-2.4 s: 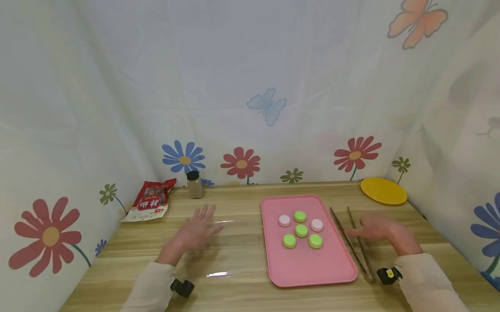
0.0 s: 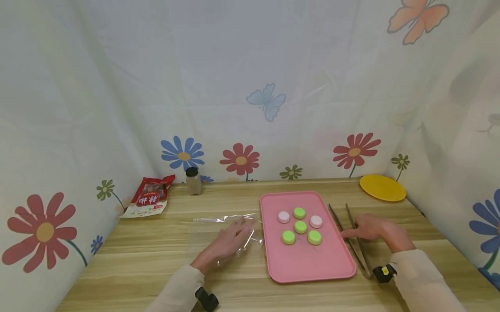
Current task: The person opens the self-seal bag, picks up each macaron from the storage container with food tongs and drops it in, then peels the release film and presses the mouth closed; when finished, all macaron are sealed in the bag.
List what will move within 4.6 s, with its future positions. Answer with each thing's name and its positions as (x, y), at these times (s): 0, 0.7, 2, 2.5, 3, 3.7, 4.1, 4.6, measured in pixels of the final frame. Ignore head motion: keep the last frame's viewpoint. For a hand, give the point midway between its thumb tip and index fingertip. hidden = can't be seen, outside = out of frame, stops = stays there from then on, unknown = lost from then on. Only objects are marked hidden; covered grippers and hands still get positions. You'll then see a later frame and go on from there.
metal food tongs: (352, 240) (354, 238) (355, 225) (355, 225) (354, 226) (333, 219) (298, 225) (275, 227)
pink macaron: (316, 221) (316, 221) (316, 221) (316, 221) (316, 221) (293, 215) (261, 223) hidden
right hand: (342, 233) (345, 235) (355, 229) (356, 232) (354, 232) (330, 222) (299, 228) (278, 227)

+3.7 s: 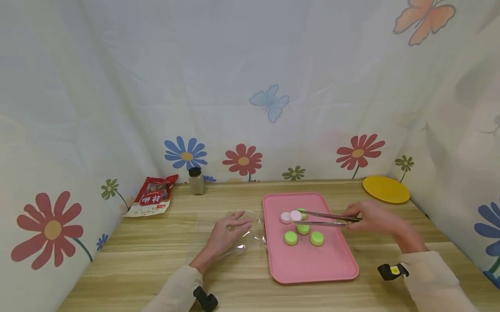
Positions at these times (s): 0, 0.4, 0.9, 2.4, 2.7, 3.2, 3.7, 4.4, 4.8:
metal food tongs: (336, 220) (301, 226) (278, 228) (272, 228) (272, 225) (261, 225) (259, 224) (256, 221) (263, 224)
pink macaron: (296, 216) (264, 223) hidden hidden hidden hidden hidden (221, 219) hidden
right hand: (334, 223) (302, 229) (281, 228) (277, 231) (274, 227) (263, 227) (261, 227) (255, 224) (262, 225)

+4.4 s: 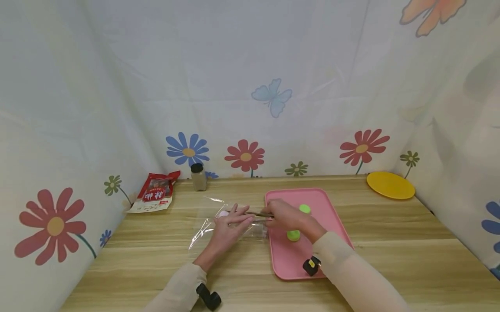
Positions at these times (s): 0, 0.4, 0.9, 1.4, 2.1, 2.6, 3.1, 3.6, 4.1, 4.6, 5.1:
metal food tongs: (259, 218) (265, 220) (314, 212) (341, 211) (340, 211) (340, 212) (340, 213) (339, 213) (327, 211) (294, 226) (270, 226)
green macaron: (305, 209) (305, 209) (305, 209) (305, 209) (305, 209) (305, 209) (304, 210) (304, 210) (290, 209) (258, 229) hidden
right hand: (258, 220) (265, 221) (312, 216) (340, 215) (340, 214) (340, 215) (339, 216) (338, 216) (327, 214) (296, 227) (269, 228)

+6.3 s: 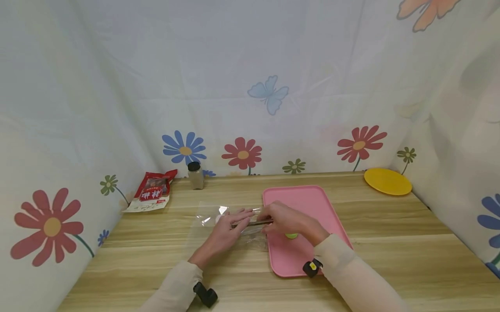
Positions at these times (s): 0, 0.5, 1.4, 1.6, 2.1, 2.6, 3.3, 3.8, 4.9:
metal food tongs: (250, 226) (247, 226) (264, 225) (284, 221) (313, 207) (325, 210) (320, 211) stops
right hand: (254, 225) (259, 225) (269, 225) (283, 221) (320, 213) (330, 211) (325, 213) stops

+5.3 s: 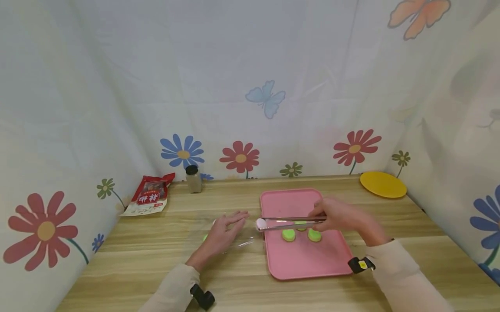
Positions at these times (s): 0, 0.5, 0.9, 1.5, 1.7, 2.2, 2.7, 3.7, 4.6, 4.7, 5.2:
metal food tongs: (297, 223) (271, 229) (262, 227) (263, 228) (267, 226) (261, 229) (260, 228) (277, 223) (329, 217) (332, 217) (337, 222)
pink macaron: (261, 224) hidden hidden hidden hidden hidden hidden (215, 221) hidden hidden hidden
right hand: (304, 226) (275, 230) (267, 228) (267, 229) (272, 229) (268, 232) (265, 231) (279, 225) (335, 222) (338, 223) (344, 224)

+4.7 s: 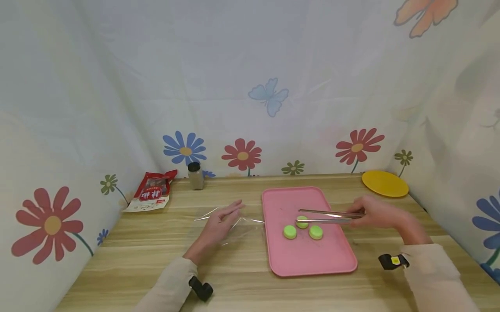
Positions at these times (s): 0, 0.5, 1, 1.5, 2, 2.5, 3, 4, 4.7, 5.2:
metal food tongs: (334, 216) (338, 220) (337, 220) (334, 219) (320, 216) (275, 225) (258, 234) (258, 236) (300, 224) (350, 228)
green macaron: (302, 222) (302, 222) (301, 221) (299, 217) (284, 215) (238, 229) (222, 244) stops
left hand: (238, 207) (240, 208) (241, 209) (241, 209) (241, 210) (241, 214) (243, 219) stops
right hand: (339, 221) (345, 223) (344, 221) (341, 222) (328, 220) (282, 226) (264, 233) (266, 234) (307, 226) (357, 227)

